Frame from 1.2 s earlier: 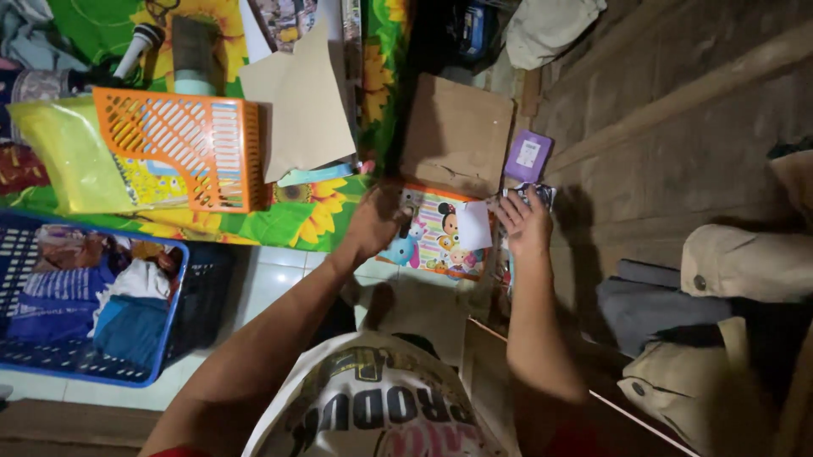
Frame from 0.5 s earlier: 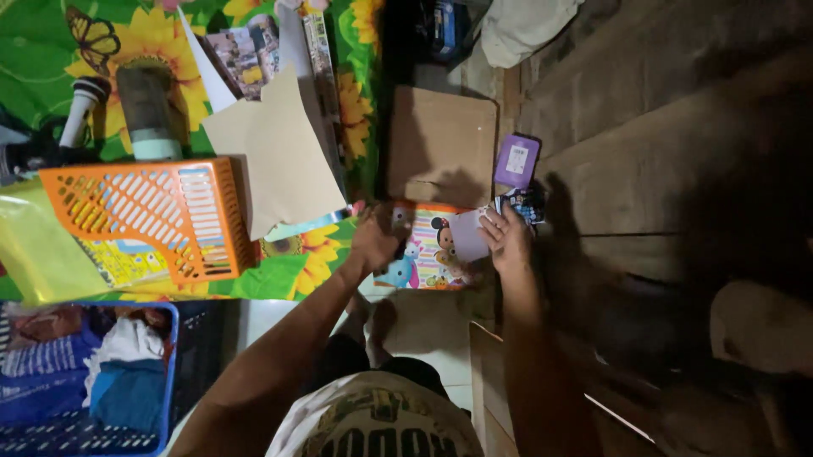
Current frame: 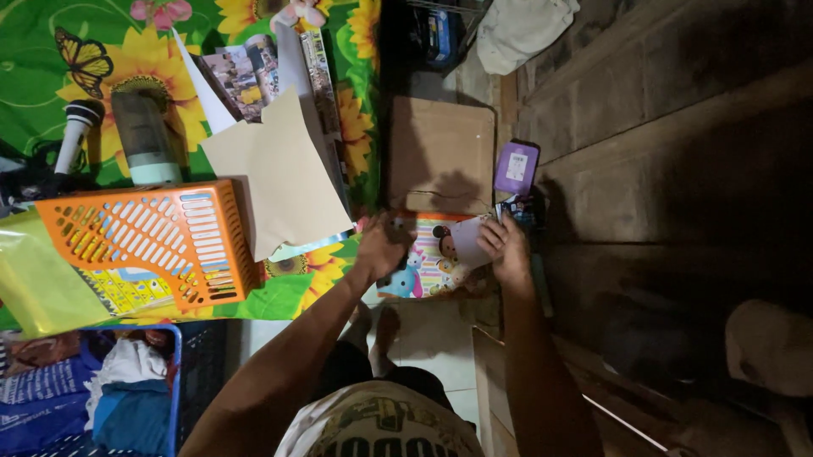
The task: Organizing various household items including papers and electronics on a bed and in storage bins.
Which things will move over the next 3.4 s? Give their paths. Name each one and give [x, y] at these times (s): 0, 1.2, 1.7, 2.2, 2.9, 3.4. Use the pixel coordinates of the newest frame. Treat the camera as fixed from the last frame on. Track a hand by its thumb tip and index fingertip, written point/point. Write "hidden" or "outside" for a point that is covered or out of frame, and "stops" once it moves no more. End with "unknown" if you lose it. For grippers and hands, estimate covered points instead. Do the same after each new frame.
left hand: [413, 234]/[402, 215] [411, 235]/[403, 225] [409, 237]/[398, 216] [412, 222]/[403, 209] [399, 131]/[392, 112] [381, 84]/[374, 65]
right hand: [509, 216]/[496, 215] [528, 224]/[519, 221] [519, 221]/[512, 217] [509, 216]/[496, 213] [470, 188]/[468, 186] [464, 143]/[473, 132]

